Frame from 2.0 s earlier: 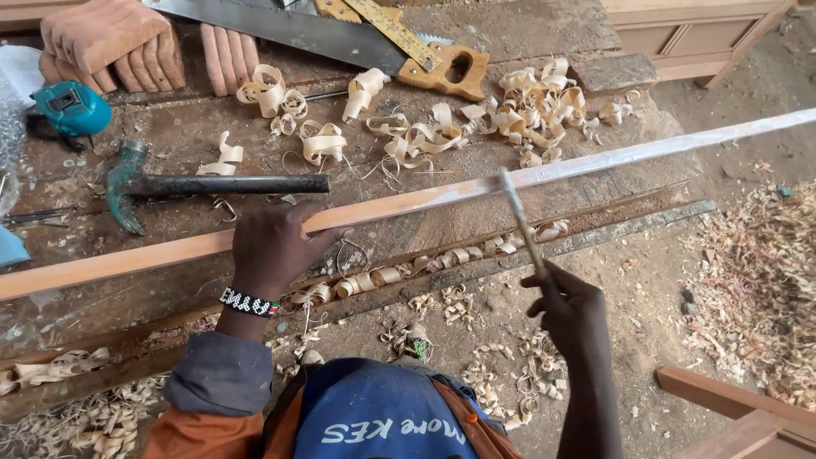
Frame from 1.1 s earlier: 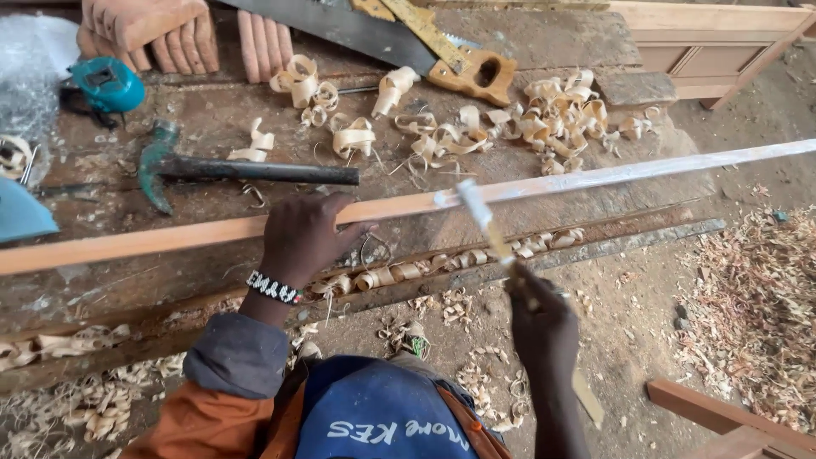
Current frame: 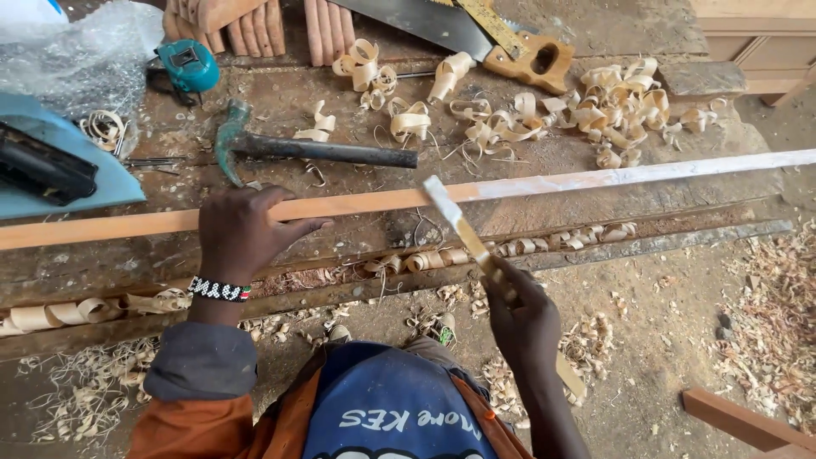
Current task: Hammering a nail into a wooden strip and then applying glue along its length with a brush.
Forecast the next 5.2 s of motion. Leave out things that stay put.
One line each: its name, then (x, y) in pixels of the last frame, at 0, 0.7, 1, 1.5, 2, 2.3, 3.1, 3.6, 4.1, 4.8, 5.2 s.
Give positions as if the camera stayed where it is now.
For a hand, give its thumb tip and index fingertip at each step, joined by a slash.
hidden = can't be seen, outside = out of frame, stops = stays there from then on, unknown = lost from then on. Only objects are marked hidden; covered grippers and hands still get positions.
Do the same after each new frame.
long thin wooden strip: (433, 195) (377, 193) (372, 206) (324, 203) (212, 203) (205, 206) (220, 208) (368, 189) (424, 195) (399, 194) (379, 194)
flat wooden glue applicator stick: (497, 275) (454, 230) (368, 118) outside outside outside outside outside (482, 275) (485, 276) (398, 300)
left hand: (318, 222)/(288, 199) (327, 216)/(290, 185) (327, 220)/(295, 200) (323, 217)/(288, 204) (319, 208)/(281, 207) (319, 211)/(284, 210) (311, 211)/(291, 205) (292, 214)/(295, 185) (253, 231)/(264, 195) (261, 232)/(261, 202) (261, 227)/(262, 194)
right hand: (481, 282)/(492, 259) (457, 254)/(458, 221) (366, 126)/(366, 100) outside outside outside outside outside (477, 283)/(467, 294) (480, 275)/(489, 281) (390, 304)/(407, 288)

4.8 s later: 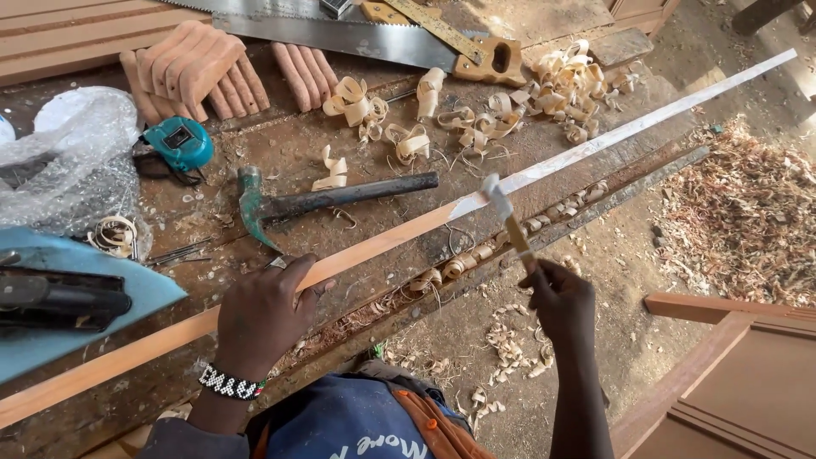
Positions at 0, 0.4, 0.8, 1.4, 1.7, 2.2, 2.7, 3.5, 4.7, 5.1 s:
long thin wooden strip: (440, 217) (422, 222) (416, 222) (392, 242) (398, 236) (408, 228) (397, 231) (351, 255) (315, 268) (280, 286)
flat wooden glue applicator stick: (530, 265) (464, 310) (476, 312) (491, 309) (418, 342) (446, 323) (421, 343) (459, 337) (373, 368) (289, 421)
left hand: (323, 291)/(310, 262) (319, 285)/(308, 254) (312, 286)/(297, 258) (237, 329)/(217, 301) (238, 325)/(210, 296) (214, 332)/(196, 301) (218, 327)/(195, 300) (182, 340)/(178, 303) (109, 380)/(69, 350) (34, 416)/outside
right hand: (529, 267)/(532, 268) (462, 316)/(466, 297) (472, 315)/(468, 308) (481, 312)/(482, 300) (420, 343)/(414, 331) (448, 332)/(440, 326) (421, 355)/(410, 330) (452, 345)/(452, 322) (367, 397)/(368, 366) (281, 440)/(286, 395)

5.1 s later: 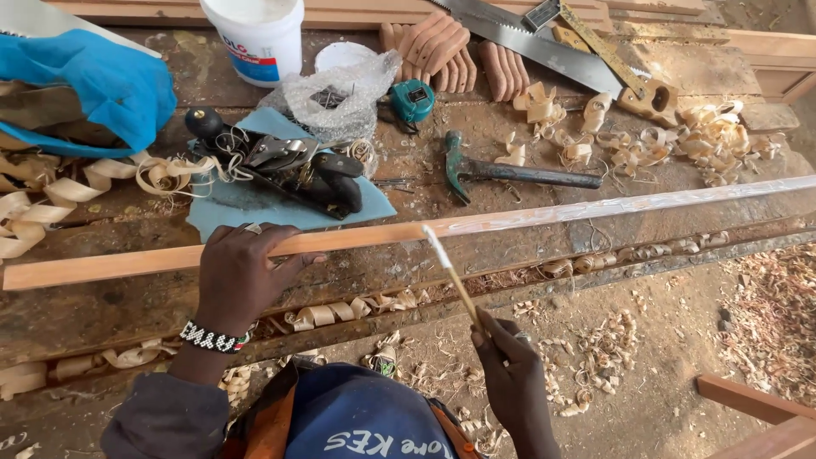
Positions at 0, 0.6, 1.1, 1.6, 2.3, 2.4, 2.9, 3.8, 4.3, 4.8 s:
long thin wooden strip: (510, 219) (492, 219) (481, 227) (469, 235) (497, 234) (475, 235) (434, 243) (432, 241) (416, 244) (394, 247)
flat wooden glue applicator stick: (482, 325) (451, 326) (436, 322) (476, 321) (448, 348) (414, 349) (424, 363) (371, 359) (404, 56) (351, 15)
left hand: (316, 259)/(293, 229) (272, 265)/(247, 235) (207, 280)/(181, 244) (173, 284)/(150, 253) (176, 297)/(142, 267) (175, 295)/(144, 270) (176, 297)/(146, 265) (176, 297)/(147, 265) (174, 293)/(144, 266) (173, 288)/(147, 260)
right hand: (476, 336)/(479, 306) (456, 340)/(453, 317) (435, 338)/(431, 317) (475, 343)/(481, 323) (446, 363)/(446, 339) (414, 369)/(416, 337) (413, 375)/(416, 339) (375, 364)/(367, 334) (356, 44)/(356, 46) (293, 0)/(302, 20)

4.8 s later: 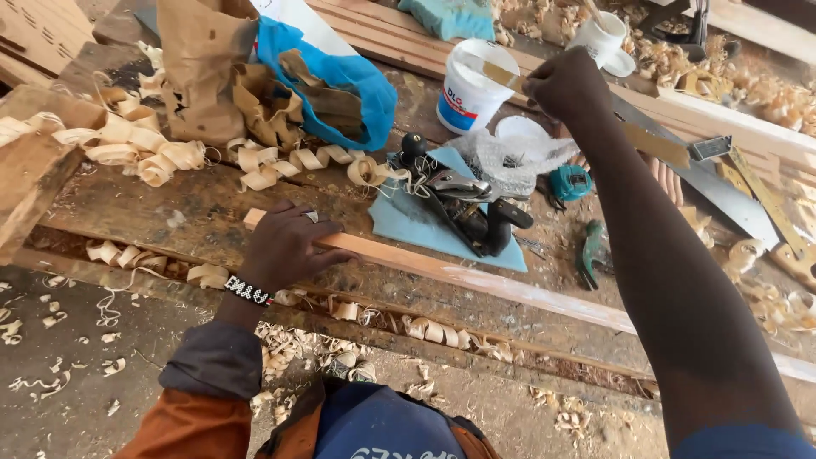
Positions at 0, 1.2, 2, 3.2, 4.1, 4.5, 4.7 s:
long thin wooden strip: (535, 297) (536, 293) (540, 282) (448, 269) (474, 280) stops
flat wooden glue applicator stick: (574, 106) (685, 200) (510, 347) (360, 264) (428, 360) (391, 370) (376, 376)
left hand: (351, 257)/(337, 228) (353, 257)/(338, 230) (321, 252)/(325, 230) (262, 242)/(265, 217) (243, 239)/(248, 212) (245, 238)/(249, 211) (243, 246)/(247, 219)
right hand: (532, 83)/(533, 99) (672, 178)/(662, 179) (488, 351)/(507, 332) (336, 257)/(363, 241) (423, 362)/(431, 354) (388, 367)/(397, 363) (371, 372)/(386, 360)

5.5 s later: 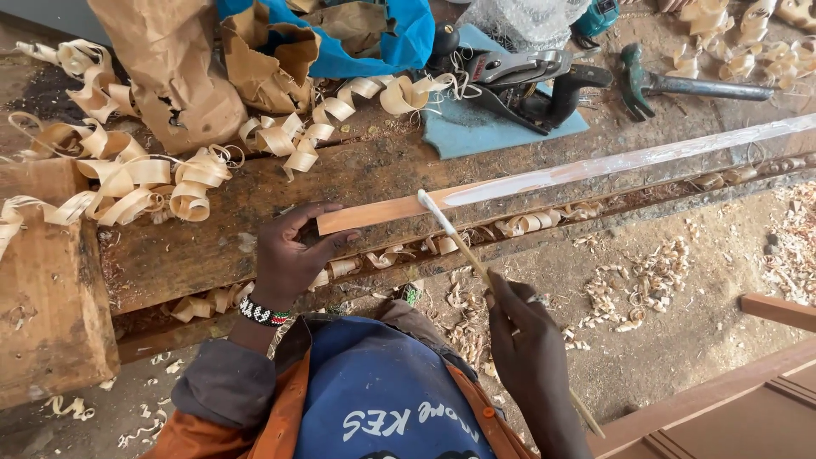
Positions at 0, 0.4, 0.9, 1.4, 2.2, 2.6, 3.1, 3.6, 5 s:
long thin wooden strip: (587, 170) (580, 171) (565, 171) (545, 180) (525, 182) (509, 182) (516, 180) (532, 176) (558, 174)
flat wooden glue applicator stick: (497, 293) (487, 299) (523, 287) (451, 291) (422, 305) (428, 290) (414, 297) (490, 288) (654, 47)
left hand: (354, 237)/(337, 207) (353, 237)/(337, 206) (353, 235)/(336, 207) (351, 237)/(334, 206) (346, 235)/(330, 210) (346, 234)/(302, 187) (346, 232)/(303, 189) (348, 234)/(304, 188) (351, 233)/(317, 202)
right hand: (496, 305)/(494, 275) (491, 305)/(484, 278) (523, 297)/(518, 281) (447, 305)/(445, 273) (416, 309)/(409, 278) (418, 299)/(414, 268) (409, 301)/(403, 273) (482, 296)/(479, 272) (672, 82)/(669, 64)

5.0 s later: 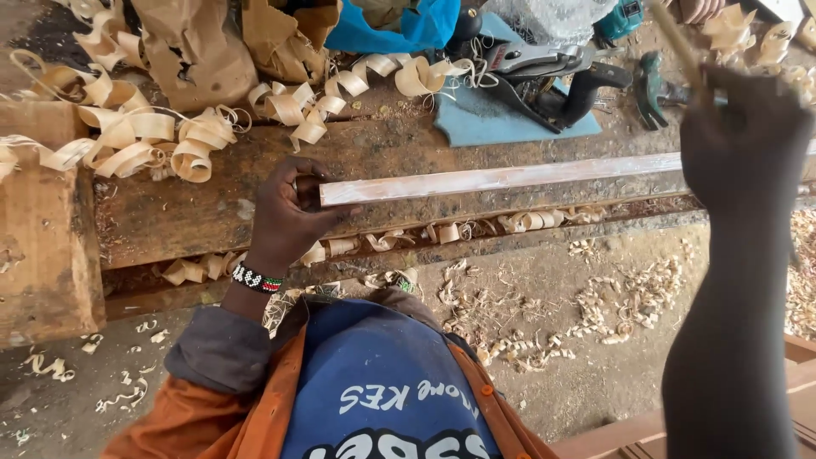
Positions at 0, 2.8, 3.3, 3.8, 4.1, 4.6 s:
long thin wooden strip: (574, 171) (796, 182) (747, 294) (665, 325) (645, 330) (642, 314)
flat wooden glue applicator stick: (682, 54) outside stops
right hand: (698, 90)/(696, 72) outside outside/(801, 304) (721, 360)/(703, 357) (693, 379)/(674, 372) (671, 362)/(650, 346)

